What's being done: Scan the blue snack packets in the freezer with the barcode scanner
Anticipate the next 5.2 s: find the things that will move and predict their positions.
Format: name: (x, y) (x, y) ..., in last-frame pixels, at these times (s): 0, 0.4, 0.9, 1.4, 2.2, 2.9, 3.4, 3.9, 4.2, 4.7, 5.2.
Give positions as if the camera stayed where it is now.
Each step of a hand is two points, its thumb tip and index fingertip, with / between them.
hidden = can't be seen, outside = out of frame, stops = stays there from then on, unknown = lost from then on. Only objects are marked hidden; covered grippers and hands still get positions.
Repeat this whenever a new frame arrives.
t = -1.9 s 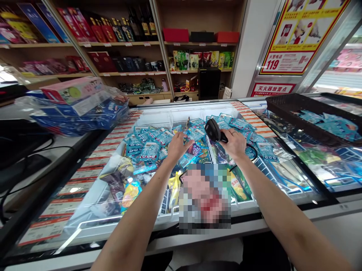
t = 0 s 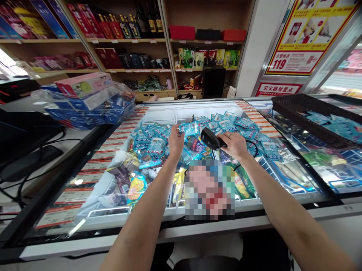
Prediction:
black barcode scanner: (212, 139) (211, 139) (213, 136) (221, 128) (221, 127) (219, 128) (214, 136) stops
blue snack packet: (190, 129) (190, 129) (174, 132) hidden hidden hidden hidden hidden hidden hidden hidden
blue snack packet: hidden hidden hidden hidden (200, 129) (197, 131) (187, 130) (189, 130) (191, 130) (190, 130) (175, 131)
left hand: (183, 133)/(180, 126) (183, 134)/(180, 126) (172, 135)/(172, 128) (185, 134)/(185, 132) (204, 137)/(204, 133) (199, 136)/(193, 125) (187, 130)/(181, 127) unknown
right hand: (220, 145)/(218, 137) (220, 145)/(217, 137) (221, 142)/(219, 134) (226, 135)/(228, 129) (225, 135)/(228, 129) (224, 136)/(226, 129) (221, 141)/(220, 134) (221, 143)/(219, 136) (221, 145)/(218, 136) (220, 144)/(218, 136) (221, 142)/(219, 134)

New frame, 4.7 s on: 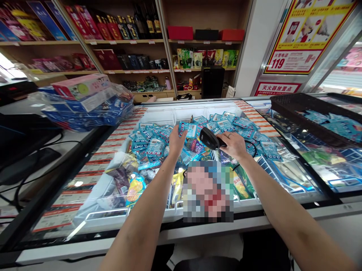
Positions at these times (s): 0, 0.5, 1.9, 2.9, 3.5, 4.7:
blue snack packet: (188, 130) (173, 132) hidden hidden hidden hidden
blue snack packet: hidden hidden (195, 127) (191, 130) (185, 131) (185, 131)
left hand: (186, 131)/(183, 127) (175, 134)/(167, 121) (192, 128)/(192, 122) (191, 135)/(184, 125) (183, 135)/(181, 128) (181, 134)/(177, 126)

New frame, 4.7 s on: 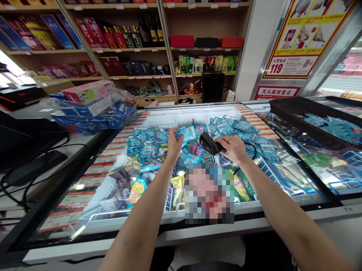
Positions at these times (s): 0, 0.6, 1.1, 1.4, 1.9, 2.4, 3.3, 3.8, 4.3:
black barcode scanner: (210, 144) (217, 140) (221, 141) (231, 135) (236, 129) (240, 127) (225, 135) (222, 139) (223, 139)
blue snack packet: (186, 134) (178, 141) (165, 136) hidden hidden hidden hidden hidden hidden
blue snack packet: hidden hidden hidden hidden hidden (217, 128) (204, 130) (204, 133) (204, 133)
left hand: (183, 137)/(179, 129) (179, 146)/(181, 140) (178, 145)/(176, 141) (180, 145)/(179, 141) (197, 139)/(196, 134) (223, 129)/(217, 130) (197, 131)/(196, 125) (199, 132)/(199, 128) (199, 132)/(199, 128)
right hand: (220, 148)/(217, 140) (224, 145)/(223, 138) (231, 147)/(229, 139) (238, 143)/(239, 135) (242, 138)/(245, 130) (244, 135)/(248, 129) (233, 141)/(233, 134) (230, 145)/(229, 137) (231, 145)/(230, 137)

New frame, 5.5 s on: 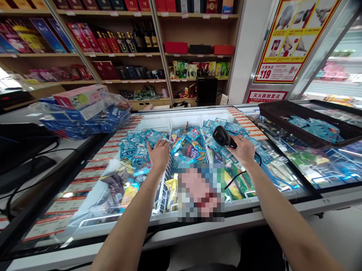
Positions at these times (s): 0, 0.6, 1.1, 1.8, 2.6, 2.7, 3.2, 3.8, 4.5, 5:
black barcode scanner: (223, 138) (224, 135) (223, 136) (212, 145) (210, 147) (210, 147) (209, 148) (209, 147) (276, 117) (265, 129)
blue snack packet: hidden hidden (204, 140) (191, 137) (191, 139) (192, 141) (192, 141) (192, 141) hidden hidden
left hand: (169, 147)/(174, 144) (195, 144)/(191, 140) (208, 143)/(202, 140) (186, 138)/(186, 133) (189, 142)/(187, 134) (189, 142)/(189, 136) (188, 142)/(192, 135) (188, 142)/(192, 135) (187, 144)/(189, 136) (187, 151)/(190, 144)
right hand: (228, 144)/(230, 138) (229, 143)/(231, 136) (228, 143)/(230, 136) (220, 150)/(219, 142) (218, 151)/(217, 145) (218, 152)/(216, 145) (216, 153)/(215, 145) (216, 152)/(216, 145) (262, 130)/(265, 127) (263, 140)/(269, 138)

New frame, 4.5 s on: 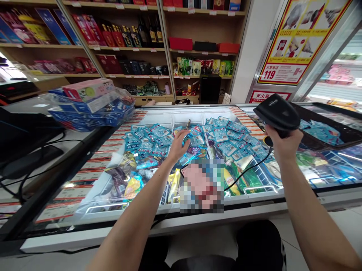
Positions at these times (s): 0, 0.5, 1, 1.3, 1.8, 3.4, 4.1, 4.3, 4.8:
black barcode scanner: (278, 117) (267, 128) (271, 131) (270, 126) (241, 125) (214, 140) (212, 140) (212, 140) (216, 140)
blue snack packet: hidden hidden hidden hidden (211, 132) (192, 133) (194, 133) (194, 133) (182, 131)
left hand: (190, 140)/(192, 132) (190, 146)/(193, 140) (192, 151)/(196, 146) (194, 144)/(199, 140) (212, 138)/(212, 134) (188, 136)/(188, 136) (189, 137)/(189, 139) (189, 137)/(189, 139) (182, 135)/(175, 128)
right hand: (264, 129)/(267, 126) (264, 138)/(270, 137) (267, 142)/(273, 139) (262, 138)/(263, 137) (242, 135)/(245, 131) (221, 145)/(220, 137) (219, 146)/(219, 140) (219, 147)/(219, 140) (223, 147)/(222, 140)

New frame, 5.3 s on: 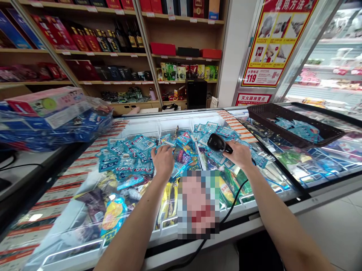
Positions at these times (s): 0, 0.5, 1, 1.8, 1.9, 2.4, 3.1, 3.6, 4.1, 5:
black barcode scanner: (218, 144) (220, 144) (220, 144) (215, 147) (216, 147) (213, 150) (210, 151) (208, 150) (209, 150) (217, 139)
blue snack packet: hidden hidden (187, 137) (189, 137) (189, 138) (185, 146) (183, 144) (186, 143) (185, 142) hidden
left hand: (172, 152)/(177, 150) (182, 152)/(183, 146) (188, 144)/(190, 139) (192, 144)/(191, 137) (192, 146)/(190, 137) (188, 149)/(179, 139) (180, 144)/(177, 142) (183, 145)/(180, 144) (181, 144)/(176, 141) (196, 146)/(197, 140)
right hand: (224, 151)/(225, 144) (226, 151)/(226, 144) (226, 151)/(227, 144) (224, 153)/(222, 146) (223, 154)/(222, 146) (220, 156)/(219, 149) (218, 157)/(217, 149) (216, 157)/(215, 149) (216, 156)/(215, 147) (223, 146)/(223, 139)

